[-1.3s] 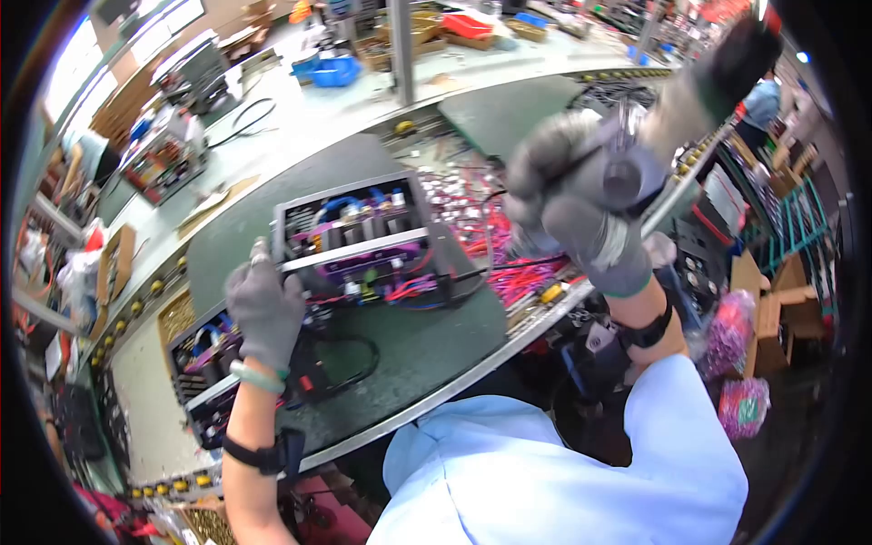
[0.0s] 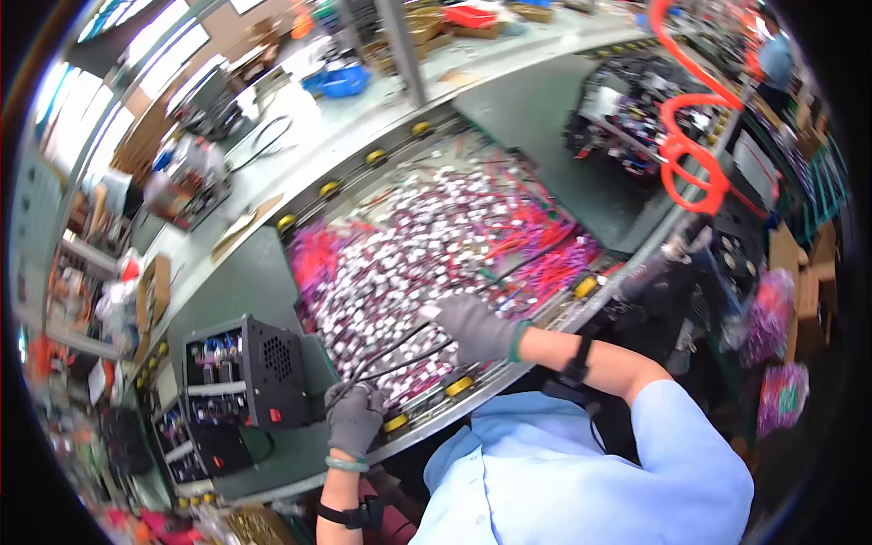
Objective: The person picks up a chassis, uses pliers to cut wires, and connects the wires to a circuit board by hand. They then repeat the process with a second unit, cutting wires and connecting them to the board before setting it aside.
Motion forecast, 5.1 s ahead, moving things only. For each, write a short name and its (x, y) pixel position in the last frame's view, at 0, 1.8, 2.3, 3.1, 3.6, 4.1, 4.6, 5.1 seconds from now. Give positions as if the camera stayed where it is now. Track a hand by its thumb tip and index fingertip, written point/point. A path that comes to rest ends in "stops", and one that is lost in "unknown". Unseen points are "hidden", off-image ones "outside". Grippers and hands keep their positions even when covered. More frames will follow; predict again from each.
open chassis with purple circuit board: (616, 116) (616, 116) (342, 338) (287, 369) (250, 390) (209, 420) (243, 403) (293, 364)
open chassis with purple circuit board: (668, 102) (668, 102) (502, 215) (433, 245) (393, 273) (443, 238) stops
left hand: (377, 394)/(372, 393) (269, 260)/(250, 236) (269, 280)/(270, 265) (264, 418)/(257, 410) (291, 342)/(280, 333) (263, 378)/(250, 368) (259, 443)/(253, 438) (310, 422)/(307, 416)
right hand: (450, 346)/(431, 317) (458, 351)/(454, 331) (497, 291)/(547, 258) (529, 217)/(530, 215) (480, 279)/(483, 273) (482, 287)/(479, 278) (517, 227)/(512, 223) (511, 366)/(488, 335)

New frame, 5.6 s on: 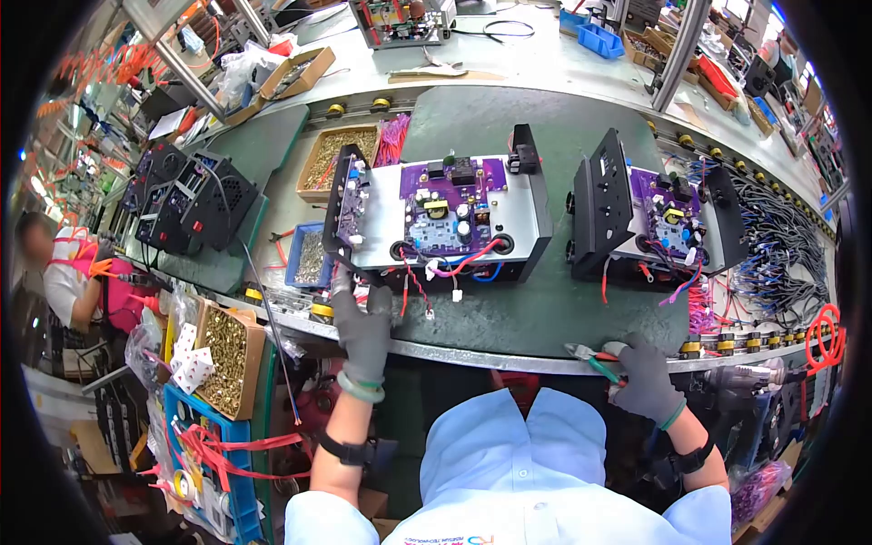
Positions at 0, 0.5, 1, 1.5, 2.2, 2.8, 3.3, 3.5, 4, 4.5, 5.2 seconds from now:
pliers with red and green handles: (595, 360) (473, 301) (472, 303) (452, 315) (439, 321) (657, 315) (649, 316) (644, 312) (638, 322) (644, 320) hidden
left hand: (380, 291)/(359, 267) (419, 276)/(405, 270) (398, 279)/(404, 268) (387, 294)/(386, 285) (394, 313)/(400, 310) (552, 347)/(558, 346) (558, 337)/(563, 339) (560, 336)/(565, 338) (616, 294)/(619, 296) (616, 292)/(622, 292) (349, 309)/(333, 284)
right hand: (613, 387)/(607, 345) (495, 334)/(489, 285) (491, 339)/(486, 291) (474, 348)/(468, 300) (448, 352)/(446, 340) (652, 344)/(668, 309) (642, 338)/(656, 306) (640, 336)/(654, 302) (642, 335)/(623, 327) (646, 332)/(630, 329) (710, 275)/(716, 272)

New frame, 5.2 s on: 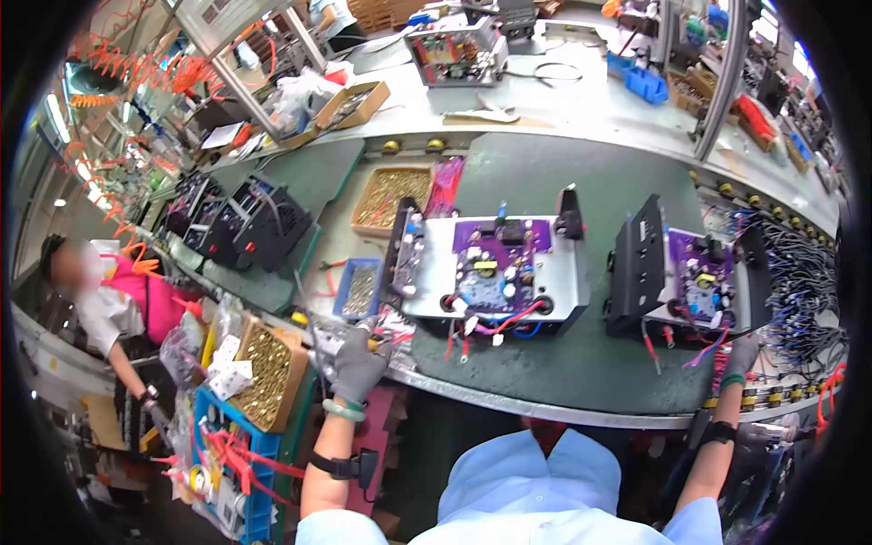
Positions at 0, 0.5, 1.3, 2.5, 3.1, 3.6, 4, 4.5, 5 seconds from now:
short wire with white connectors: hidden hidden (452, 229) (557, 232) (570, 232) (584, 385) (579, 342) (571, 292) (562, 249)
left hand: (392, 345)/(379, 320) (466, 325)/(459, 301) (472, 257)/(468, 217) (575, 234)/(576, 218) (585, 238)/(591, 219) (600, 392)/(610, 361) (646, 287)/(649, 277) (647, 304)/(637, 299) (567, 276)/(569, 258)
right hand: (740, 328)/(746, 325) (759, 282)/(764, 238) (647, 252)/(636, 235) (640, 242)/(636, 236) (628, 354)/(629, 344) (663, 303)/(665, 292) (649, 304)/(654, 299) (662, 290)/(667, 287) (640, 303)/(641, 297)

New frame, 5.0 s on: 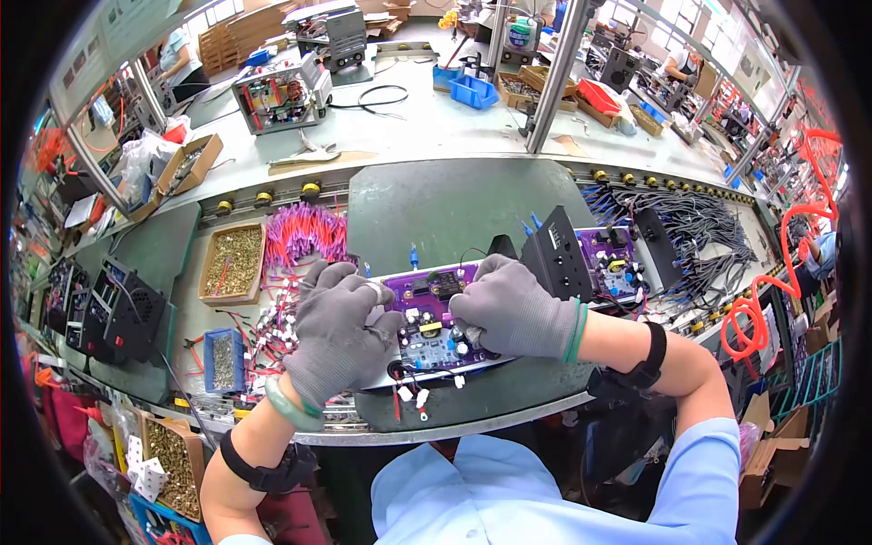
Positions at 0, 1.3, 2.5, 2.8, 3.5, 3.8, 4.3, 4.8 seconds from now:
short wire with white connectors: (375, 293) hidden (344, 289) hidden hidden hidden (371, 398) (346, 292)
left hand: (386, 318)/(385, 300) (479, 293)/(461, 307) (359, 309)/(360, 288) (359, 305)/(360, 284) (394, 412)/(387, 388) (416, 390)/(402, 363) (382, 379)/(378, 366) (357, 288)/(368, 286)
right hand: (473, 320)/(472, 314) (480, 316)/(485, 308) (485, 309)/(482, 303) (486, 312)/(482, 305) (459, 407)/(437, 394) (435, 457)/(405, 449) (405, 398)/(400, 372) (379, 358)/(371, 340)

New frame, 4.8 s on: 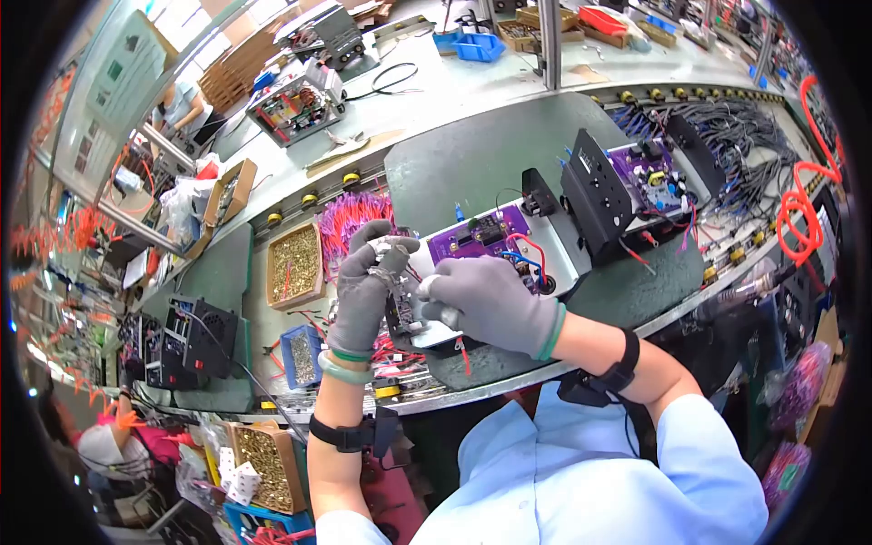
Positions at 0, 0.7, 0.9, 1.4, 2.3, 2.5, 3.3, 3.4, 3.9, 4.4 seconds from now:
short wire with white connectors: (392, 256) (402, 268) (402, 268) (401, 270) (351, 273) hidden hidden hidden hidden hidden
left hand: (401, 250)/(412, 247) (400, 248)/(411, 244) (399, 251)/(410, 246) (396, 255)/(407, 245) (391, 305)/(380, 260) (407, 284)/(402, 257) (392, 312)/(395, 288) (392, 313)/(395, 292) (397, 304)/(400, 287) (407, 256)/(397, 264)
right hand: (434, 311)/(423, 296) (443, 321)/(428, 304) (445, 320)/(444, 318) (448, 331)/(445, 323) (421, 276)/(414, 282) (419, 281)/(409, 281) (404, 277)/(406, 282) (403, 278)/(405, 285) (407, 280)/(412, 279) (432, 273)/(421, 258)

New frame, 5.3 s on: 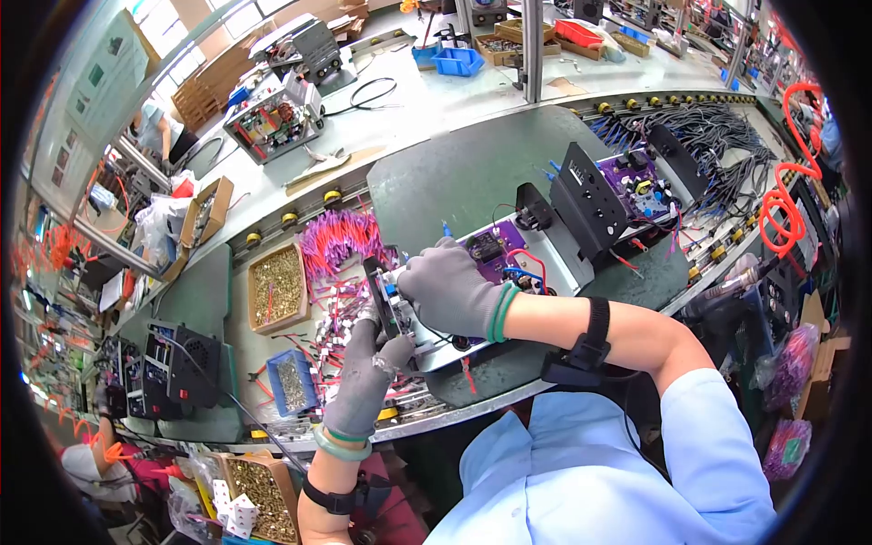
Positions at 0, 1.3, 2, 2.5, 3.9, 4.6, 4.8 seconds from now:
short wire with white connectors: hidden (356, 252) (472, 234) (466, 250) hidden hidden hidden
left hand: (406, 339)/(405, 316) (373, 296)/(370, 276) (465, 262)/(457, 253) (458, 270)/(448, 269) (397, 292)/(401, 240) (396, 305)/(387, 306) (397, 305)/(387, 310)
right hand: (424, 298)/(419, 292) (448, 322)/(429, 294) (529, 248)/(517, 222) (530, 248)/(521, 228) (426, 299)/(409, 286) (418, 281)/(415, 274) (417, 283)/(415, 275)

